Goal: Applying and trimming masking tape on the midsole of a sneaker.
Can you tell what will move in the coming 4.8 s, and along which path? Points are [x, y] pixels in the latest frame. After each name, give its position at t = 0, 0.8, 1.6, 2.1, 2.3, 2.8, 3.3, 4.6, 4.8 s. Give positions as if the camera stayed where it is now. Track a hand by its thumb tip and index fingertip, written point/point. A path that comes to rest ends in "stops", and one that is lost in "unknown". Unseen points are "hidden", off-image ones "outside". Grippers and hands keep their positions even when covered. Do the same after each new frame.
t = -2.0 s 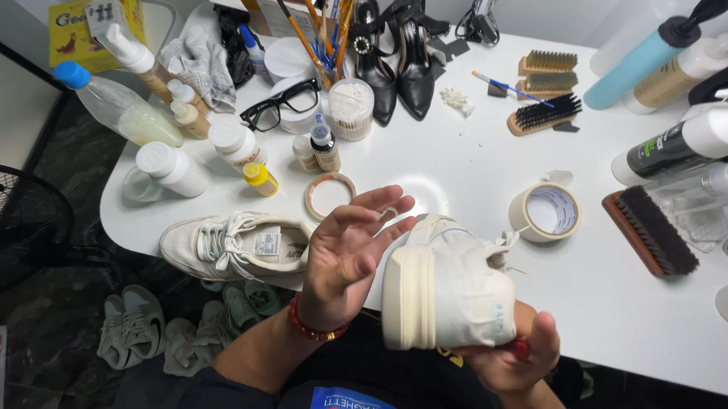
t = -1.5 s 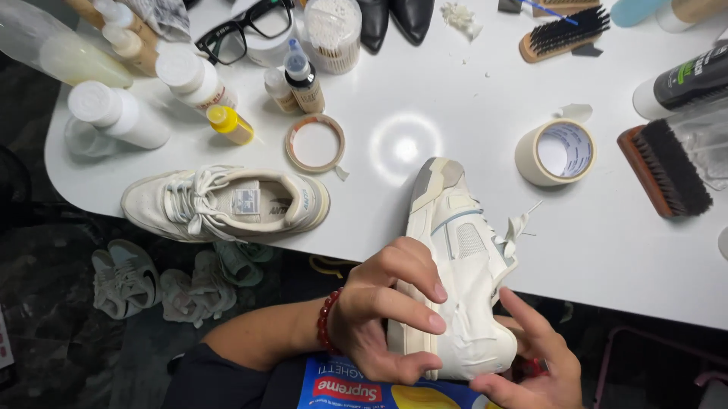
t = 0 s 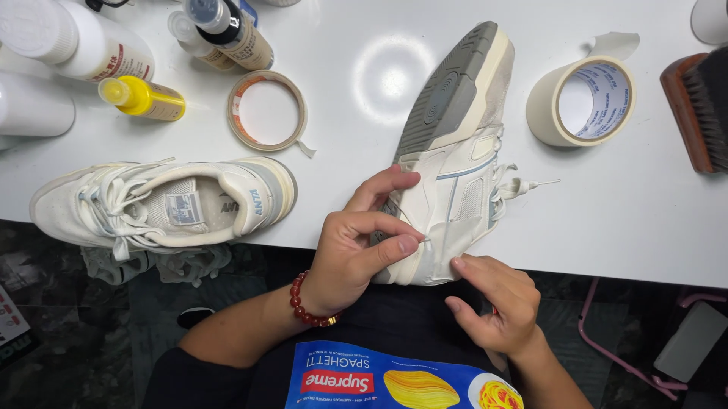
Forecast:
white sneaker with grey sole and masking tape: [453, 165] [463, 158] [462, 142] [458, 144] [457, 144] [459, 146] [458, 146] [463, 149] [464, 146]
red utility knife: [496, 310] [533, 273] [500, 249] [489, 262] [488, 263] [494, 285] [528, 265] [498, 280] [493, 280]
left hand: [412, 248]/[419, 243] [431, 275]/[438, 258] [415, 236]/[407, 221] [417, 240]/[408, 229] [417, 241]/[408, 230] [417, 244]/[408, 232] [440, 261]/[434, 240] [412, 236]/[412, 221] [421, 260]/[431, 239]
right hand: [450, 293]/[462, 260] [465, 259]/[475, 238] [450, 237]/[456, 217] [443, 239]/[450, 223] [444, 240]/[449, 223] [448, 243]/[461, 216] [469, 261]/[475, 229] [452, 247]/[459, 235] [450, 249]/[457, 234]

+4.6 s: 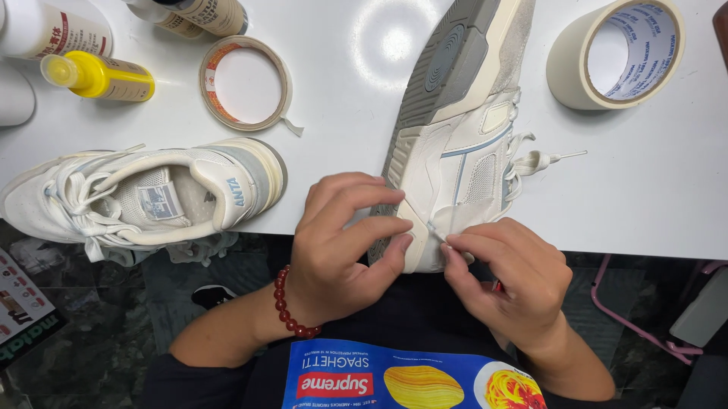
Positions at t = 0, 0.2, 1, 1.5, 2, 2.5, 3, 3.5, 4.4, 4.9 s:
red utility knife: [498, 286] [493, 287] [476, 289] [477, 295] [479, 294] [483, 307] hidden hidden hidden hidden
left hand: [402, 239]/[402, 225] [413, 265]/[423, 244] [423, 265]/[427, 235] [419, 266]/[409, 241] [416, 266]/[408, 241] [415, 268]/[408, 243] [418, 271]/[421, 241] [418, 271]/[417, 242] [418, 267]/[404, 248] [416, 268]/[403, 249]
right hand: [448, 246]/[456, 235] [446, 249]/[453, 235] [440, 253]/[445, 238] [442, 258]/[440, 241] [439, 258]/[436, 238] [447, 262]/[441, 242] [440, 261]/[433, 237] [439, 259]/[432, 239] [442, 270]/[431, 242] [443, 266]/[435, 244]

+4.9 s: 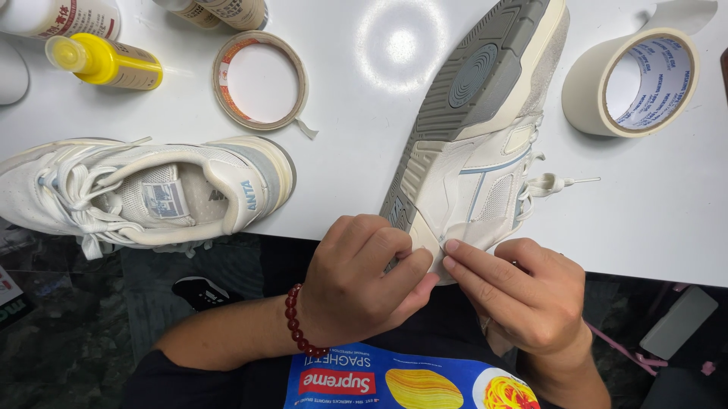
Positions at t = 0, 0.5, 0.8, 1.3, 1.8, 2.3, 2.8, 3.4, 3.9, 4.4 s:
white sneaker with grey sole and masking tape: [480, 141] [482, 140] [476, 140] [480, 161] [510, 167] [484, 171] stops
red utility knife: hidden hidden hidden [660, 230] [681, 328] [641, 356] outside hidden outside outside
left hand: [430, 277]/[419, 258] [429, 278]/[421, 258] [426, 277]/[420, 256] [404, 239]/[395, 220] [497, 273]/[510, 224] [484, 240]/[487, 232] outside outside outside outside
right hand: [457, 276]/[452, 254] [462, 278]/[454, 250] [480, 271]/[488, 255] [616, 179]/[631, 185] [592, 259]/[608, 255] [562, 252]/[596, 247] outside unknown

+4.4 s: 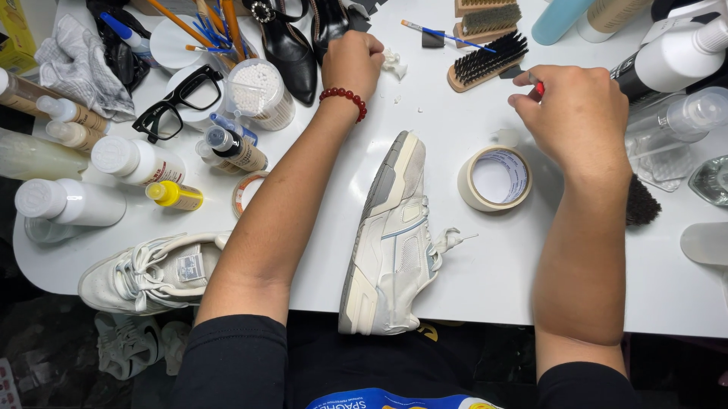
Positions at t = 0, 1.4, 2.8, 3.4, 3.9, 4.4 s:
white sneaker with grey sole and masking tape: [389, 236] [382, 256] [388, 235] [388, 235] [388, 235] [404, 229]
red utility knife: [538, 89] hidden [478, 295] [421, 365] [419, 383] [440, 282]
thin tape roll with orange core: [249, 193] [307, 211] [296, 225] [304, 225] stops
piece of masking tape: hidden [389, 312] [406, 287] stops
left hand: [385, 58]/[378, 58] [319, 247]/[330, 240] [339, 252]/[328, 213] [429, 398]/[411, 346] [416, 395]/[416, 381] [398, 270]/[373, 211]
right hand: [513, 101]/[522, 81] [405, 315]/[397, 287] [467, 296]/[462, 295] [428, 373]/[404, 347] [429, 397]/[403, 378] [448, 292]/[447, 274]

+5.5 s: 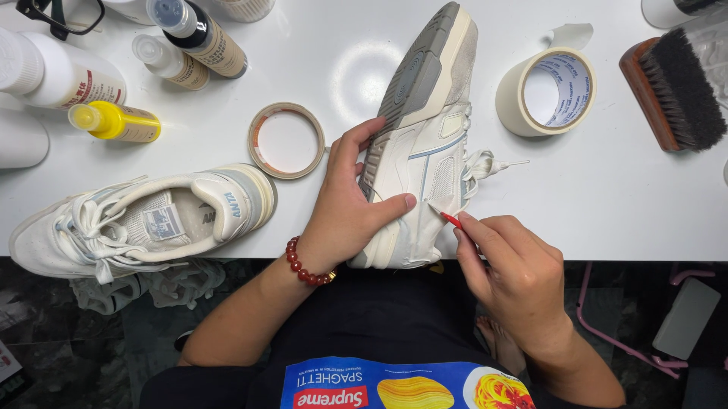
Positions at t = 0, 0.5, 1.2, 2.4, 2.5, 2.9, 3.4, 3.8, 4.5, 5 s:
red utility knife: [453, 220] [450, 218] [459, 221] [494, 213] [495, 214] [539, 221] [484, 231] [477, 234] [498, 268] [466, 295]
piece of masking tape: [428, 222] [428, 222] [428, 222] [436, 223] [436, 222] [463, 231] [415, 227] [409, 224] [404, 250] [402, 277]
left hand: [413, 201]/[382, 119] [414, 200]/[381, 122] [412, 199]/[386, 123] [409, 206]/[381, 128] [410, 207]/[383, 131] [405, 204]/[381, 135] [380, 235]/[377, 215] [382, 243]/[380, 232] [402, 263]/[383, 227] [404, 288]/[421, 242]
right hand: [461, 234]/[464, 215] [461, 234]/[461, 214] [473, 241]/[471, 219] [456, 204]/[459, 205] [456, 204]/[459, 207] [489, 208]/[488, 209] [434, 235]/[432, 233] [428, 235]/[424, 233] [436, 267]/[435, 259] [422, 290]/[422, 276]

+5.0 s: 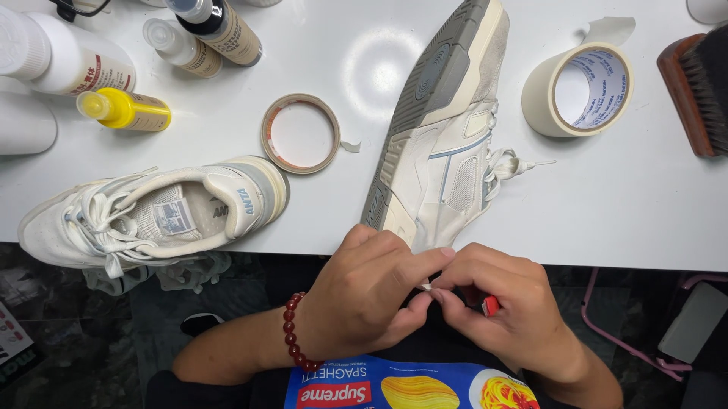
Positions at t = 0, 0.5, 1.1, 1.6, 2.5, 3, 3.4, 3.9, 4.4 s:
red utility knife: [487, 303] [511, 230] [510, 235] [499, 247] [502, 262] [500, 246] [480, 257] [498, 251] [502, 259]
piece of masking tape: [425, 286] [435, 223] [434, 222] [432, 227] [434, 236] [430, 220] [430, 220] [430, 221] [437, 218]
left hand: [424, 295]/[448, 252] [401, 241]/[405, 221] [410, 249]/[414, 234] [418, 252]/[420, 231] [421, 249]/[414, 239] [400, 218]/[399, 206] [408, 222]/[404, 207] [413, 225]/[410, 204] [420, 228]/[409, 223]
right hand: [440, 295]/[442, 282] [451, 229]/[450, 227] [450, 231]/[448, 228] [443, 234]/[448, 226] [444, 249]/[452, 233] [440, 233]/[445, 221] [431, 227]/[443, 217] [436, 235]/[444, 215] [445, 230]/[455, 214]

